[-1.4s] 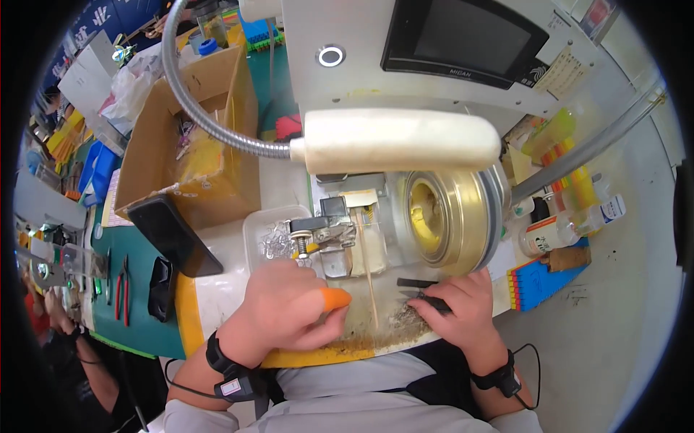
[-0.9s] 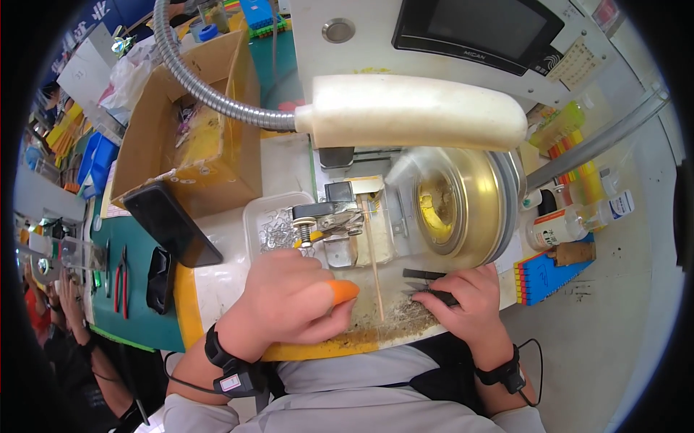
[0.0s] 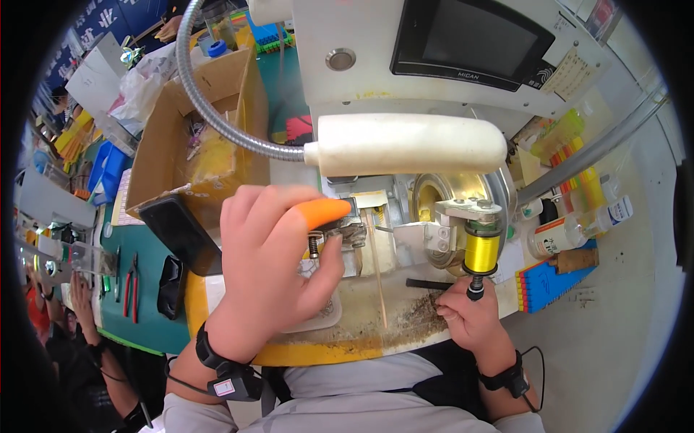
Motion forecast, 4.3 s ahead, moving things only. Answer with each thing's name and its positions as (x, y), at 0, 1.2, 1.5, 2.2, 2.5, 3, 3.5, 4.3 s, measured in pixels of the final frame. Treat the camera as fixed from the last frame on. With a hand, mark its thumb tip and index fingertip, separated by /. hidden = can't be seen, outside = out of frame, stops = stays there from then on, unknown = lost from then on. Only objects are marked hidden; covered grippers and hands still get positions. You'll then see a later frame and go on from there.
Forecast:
grey thread snips: hidden (396, 268) (392, 265) (391, 266) (391, 267) (392, 269) (396, 268) (444, 303)
left hand: (327, 248)/(334, 218) (373, 226)/(361, 234) (376, 226)/(371, 234) (372, 235)/(389, 226) (372, 235)/(382, 228) (376, 234)/(372, 236) (373, 234)/(370, 235) (234, 125)/(246, 109)
right hand: (428, 317)/(444, 308) (385, 269)/(406, 256) (384, 257)/(405, 261) (383, 255)/(405, 266) (383, 253)/(404, 264) (382, 254)/(404, 262) (387, 255)/(403, 259) (422, 299)/(437, 288)

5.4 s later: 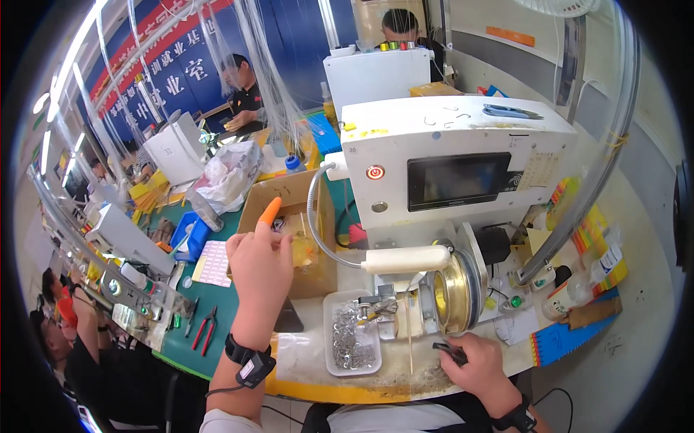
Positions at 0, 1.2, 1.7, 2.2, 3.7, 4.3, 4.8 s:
small white glue bottle: (607, 262) (607, 262) (607, 262) (607, 262) (607, 262) (624, 261) (609, 325)
metal clamp with yellow lever: (376, 311) (391, 308) hidden hidden (364, 309) stops
small metal fish hook: hidden hidden (401, 329) (406, 329) (429, 341) (434, 332) (429, 337)
left hand: (288, 249)/(277, 225) (380, 322)/(387, 293) (384, 333)/(385, 312) (390, 338)/(392, 332) (402, 359)/(401, 362) (411, 365)/(416, 352) (404, 360)/(406, 362)
right hand: (444, 354)/(453, 344) (402, 304)/(400, 304) (411, 322)/(409, 323) (409, 330)/(408, 328) (463, 342)/(459, 334) (630, 250)/(631, 240) (619, 343)/(630, 287)

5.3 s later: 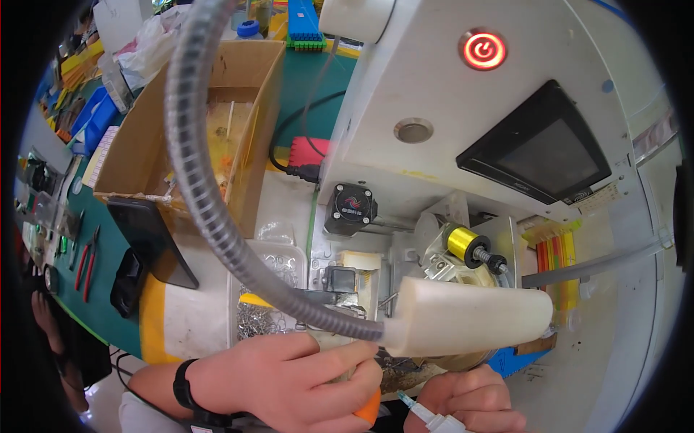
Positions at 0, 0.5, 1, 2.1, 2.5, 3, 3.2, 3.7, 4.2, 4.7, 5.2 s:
long flat black tool: (405, 352) (405, 352) (405, 352) (405, 352) (405, 352) (396, 358) (465, 413) (497, 389) (472, 389) (467, 400) (464, 419)
small white glue bottle: (438, 421) (428, 416) (429, 416) (597, 309) (585, 317) stops
left hand: (344, 394)/(350, 396) (351, 403)/(349, 399) (352, 403)/(351, 398) (344, 386)/(349, 379) (341, 388)/(349, 391) (341, 393)/(358, 378) (345, 392)/(348, 394) (350, 392)/(350, 398) (352, 396)/(353, 404) (346, 394)/(349, 400) (343, 395)/(358, 400)
right hand: outside outside outside (594, 304)/(592, 294) (520, 353)/(535, 344) (401, 368)/(408, 357) (453, 420)/(447, 404) (530, 412)/(495, 375) (432, 400)/(442, 360) (428, 413)/(434, 367) outside/(428, 408)

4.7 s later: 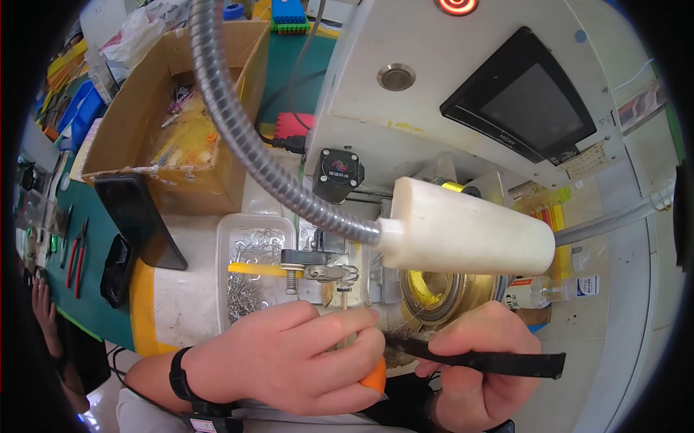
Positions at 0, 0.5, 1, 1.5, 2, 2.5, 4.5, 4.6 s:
long flat black tool: (475, 359) (474, 385) (404, 327) stops
left hand: (344, 369)/(347, 375) (340, 370)/(357, 374) (338, 339)/(354, 343) (341, 310)/(349, 308) (376, 277)/(377, 263) (367, 286)/(375, 274) (359, 362)/(377, 354) (358, 362)/(377, 354)
right hand: (436, 373)/(436, 326) (424, 431)/(433, 373) (408, 329)/(418, 321) (432, 323)/(438, 320) (416, 257)/(401, 237) (508, 263)/(500, 255) (513, 256)/(513, 256) (512, 256)/(512, 257)

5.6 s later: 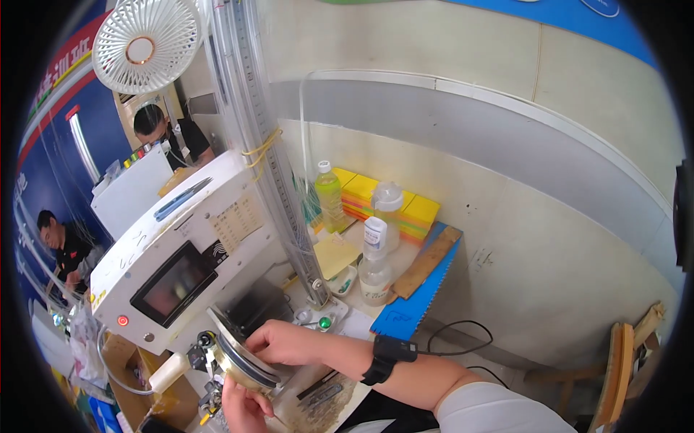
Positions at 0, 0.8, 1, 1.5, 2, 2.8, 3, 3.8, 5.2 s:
metal clamp with yellow lever: hidden (212, 409) (212, 409) (212, 409) (212, 409) (212, 409) (212, 409) (212, 409) (221, 397)
small metal fish hook: hidden hidden hidden hidden hidden (260, 430) (259, 430) (255, 429) (243, 427)
left hand: (236, 382)/(246, 375) (272, 414)/(273, 412) outside (251, 432)/(248, 429) (254, 430)/(248, 430) outside/(249, 432) outside/(249, 432) outside (236, 395)/(220, 393)
right hand: (250, 362)/(240, 360) (299, 340)/(300, 347) (322, 364)/(326, 367) outside outside (268, 432)/(261, 424) outside/(264, 427) (260, 430)/(252, 426) (240, 424)/(242, 414)

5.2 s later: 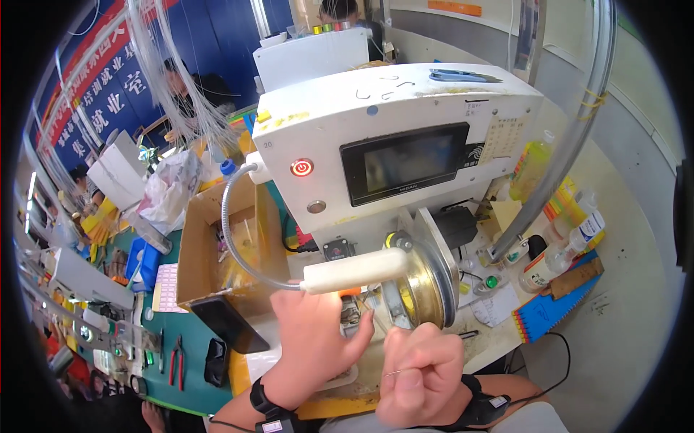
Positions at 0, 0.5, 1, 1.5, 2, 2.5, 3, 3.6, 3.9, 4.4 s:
metal clamp with yellow lever: (347, 312) (337, 312) (331, 315) hidden hidden hidden hidden hidden hidden (336, 319)
small metal fish hook: (399, 371) (370, 303) (367, 303) (360, 302) (356, 299) (357, 298) (359, 301) (362, 302) (361, 301) hidden
left hand: (370, 318)/(351, 307) (340, 319)/(327, 294) (345, 334)/(352, 310) (333, 335)/(347, 311) (335, 331)/(343, 308) (333, 331)/(343, 308) (334, 333)/(344, 311) (339, 334)/(349, 310) (337, 333)/(348, 310) (334, 338)/(312, 299)
right hand: (404, 368)/(404, 353) (366, 309)/(367, 312) (362, 307)/(364, 309) (358, 307)/(361, 311) (353, 308)/(356, 313) (354, 308)/(355, 311) (355, 309)/(359, 313) (359, 307)/(363, 312) (357, 307)/(362, 311) (358, 385)/(361, 373)

